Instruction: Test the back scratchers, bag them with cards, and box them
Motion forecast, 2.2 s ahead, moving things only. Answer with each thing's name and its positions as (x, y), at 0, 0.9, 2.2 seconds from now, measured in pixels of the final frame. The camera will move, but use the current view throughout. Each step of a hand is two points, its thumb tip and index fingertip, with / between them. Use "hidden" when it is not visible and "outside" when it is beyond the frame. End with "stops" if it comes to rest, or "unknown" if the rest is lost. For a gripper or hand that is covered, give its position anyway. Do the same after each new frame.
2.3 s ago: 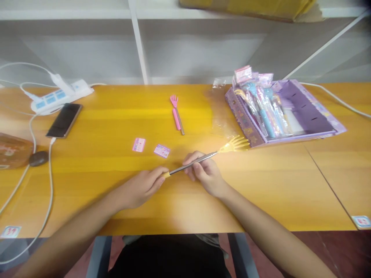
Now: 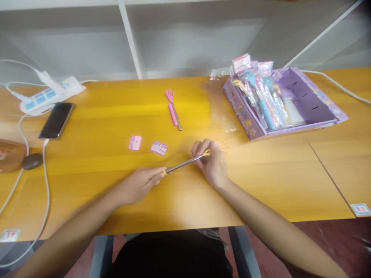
yellow-claw back scratcher with metal shaft: (198, 157) (191, 163) (185, 171)
left hand: (165, 175)/(165, 181) (165, 175)/(165, 182) (166, 180)/(173, 175)
right hand: (215, 140)/(200, 156) (202, 147)/(190, 162) (193, 160)/(182, 173)

